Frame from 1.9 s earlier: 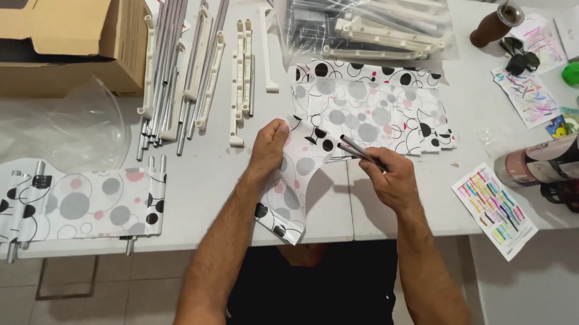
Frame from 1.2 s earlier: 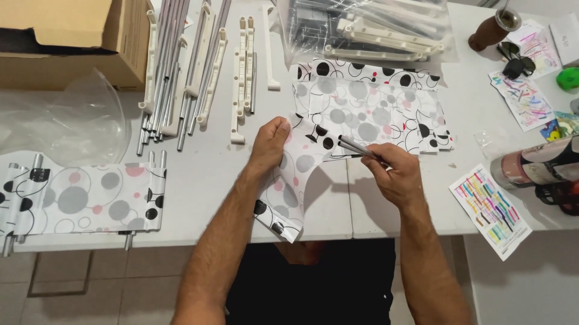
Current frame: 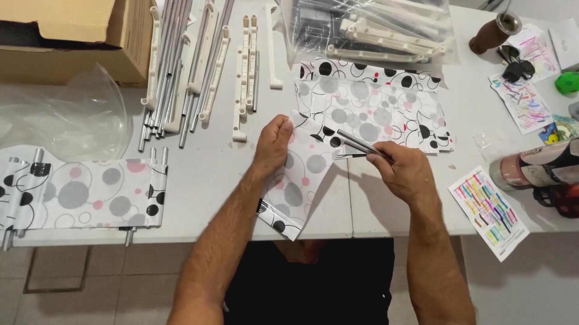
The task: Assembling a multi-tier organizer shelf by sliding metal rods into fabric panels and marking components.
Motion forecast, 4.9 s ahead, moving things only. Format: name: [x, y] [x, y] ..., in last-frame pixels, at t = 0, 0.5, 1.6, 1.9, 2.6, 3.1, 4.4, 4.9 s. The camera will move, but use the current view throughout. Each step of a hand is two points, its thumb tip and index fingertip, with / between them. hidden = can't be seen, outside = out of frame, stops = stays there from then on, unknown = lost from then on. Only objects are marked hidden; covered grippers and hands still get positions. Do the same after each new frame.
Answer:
dotted fabric panel with black-spotted hems: [297, 176] [296, 181] [294, 192] [296, 193] [301, 197] [300, 172] [315, 179] [312, 165]
short metal rod: [359, 147] [355, 149] [338, 148] [335, 148] [330, 149] [303, 120] [324, 129] [324, 129]
short metal rod: [362, 144] [361, 148] [343, 147] [340, 146] [362, 138] [387, 152] [417, 184] [351, 221]
left hand: [286, 121]/[294, 132] [307, 146]/[305, 128] [308, 150]/[311, 140] [310, 149]/[311, 140] [316, 155]/[319, 147] [297, 140]/[273, 99] [314, 237]/[312, 228] [309, 215]/[301, 213]
right hand: [372, 156]/[372, 152] [373, 159]/[374, 154] [352, 160]/[354, 153] [346, 157]/[346, 151] [363, 125]/[352, 134] [417, 132]/[402, 141] [398, 205]/[392, 196] [361, 231]/[355, 225]

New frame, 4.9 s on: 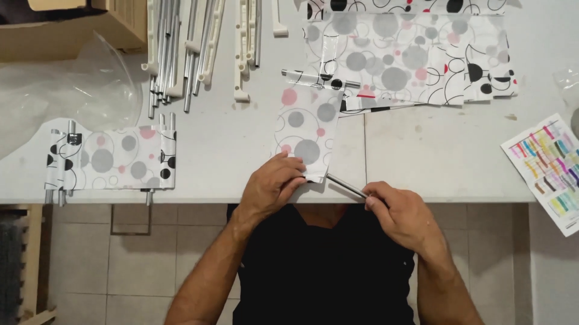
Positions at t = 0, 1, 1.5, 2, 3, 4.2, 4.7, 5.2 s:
dotted fabric panel with black-spotted hems: [306, 126] [315, 129] [260, 146] [110, 159] [111, 155] stops
short metal rod: [320, 79] [320, 79] [291, 140] [162, 153] [164, 151] [164, 151] hidden hidden
short metal rod: [351, 189] [306, 186] [210, 154] [56, 161] [62, 167] [62, 167] hidden hidden
short metal rod: [258, 36] [258, 36] [258, 36] [258, 36] [256, 16] outside outside outside
white plastic connector bar: [252, 27] [252, 27] [252, 27] [252, 27] outside hidden hidden [247, 4]
left hand: [308, 181]/[301, 178] [326, 188]/[321, 181] [210, 167]/[214, 172] [16, 179]/[14, 151] [262, 55]/[261, 60] outside outside outside
right hand: [368, 199]/[363, 192] [323, 171]/[319, 167] [341, 175]/[338, 177] [326, 182]/[327, 183] [316, 184]/[323, 186] [372, 168]/[376, 173] unknown

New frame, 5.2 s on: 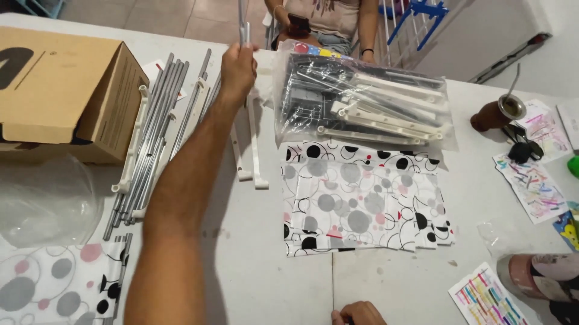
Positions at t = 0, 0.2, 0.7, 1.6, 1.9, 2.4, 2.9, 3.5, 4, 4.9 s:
pale dotted fabric panel: [348, 215] [348, 215] [348, 215] [337, 221] [339, 227] [322, 232] [264, 319] [257, 319] [256, 319] [259, 324]
short metal rod: [242, 23] [299, 178] outside [441, 298] [441, 297] [438, 292] [375, 282] [319, 296] [310, 296] [328, 290]
short metal rod: [247, 32] [301, 179] outside [442, 296] [443, 299] [444, 297] [400, 284] [342, 304] [331, 305] [344, 287]
left hand: [248, 45]/[259, 49] [293, 175]/[282, 198] outside/[325, 316] [377, 243]/[373, 239] [377, 247]/[403, 246] [374, 244]/[379, 247] [297, 256]/[306, 269] [283, 255]/[285, 265] [278, 254]/[280, 267] [304, 285]/[297, 272]
right hand: [337, 313]/[343, 323] [336, 317]/outside outside/[344, 322] [428, 316]/[418, 307] [428, 319]/[419, 308] [426, 315]/[420, 304] [385, 303]/[380, 296] [340, 306]/[336, 299] [331, 306]/[330, 303] [352, 302]/[352, 296]

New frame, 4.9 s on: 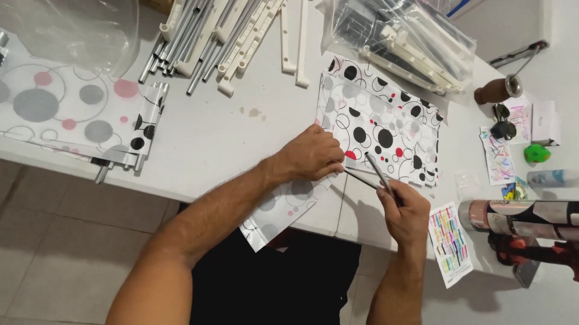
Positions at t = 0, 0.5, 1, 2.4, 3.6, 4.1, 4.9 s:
pale dotted fabric panel: [288, 200] [312, 209] [320, 177] [315, 158] stops
short metal rod: [362, 179] [361, 169] [332, 120] stops
short metal rod: [380, 175] [417, 148] [413, 187] [340, 232] [339, 228] [335, 232] [331, 222]
left hand: [345, 168]/[335, 162] [364, 178]/[364, 170] [342, 152]/[348, 141] [300, 221]/[297, 210] [304, 222]/[300, 208] stops
right hand: [380, 190]/[382, 185] [393, 165]/[384, 159] [402, 203]/[382, 198] [342, 243]/[336, 232] [341, 244]/[335, 241] [338, 246]/[333, 244] [336, 226]/[333, 213]

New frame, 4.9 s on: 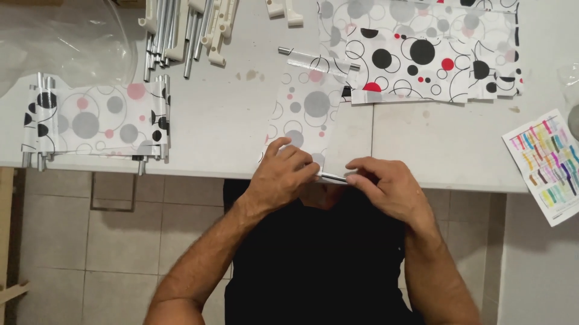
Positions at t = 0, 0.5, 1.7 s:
pale dotted fabric panel: [308, 113] [303, 127] [128, 119]
short metal rod: [318, 59] [332, 77] [192, 123]
short metal rod: [331, 178] [294, 176] [54, 124]
left hand: [321, 178]/[314, 169] [304, 171]/[300, 170] [331, 138]/[336, 117]
right hand: [349, 180]/[346, 167] [354, 155]/[344, 144] [356, 163]/[353, 159]

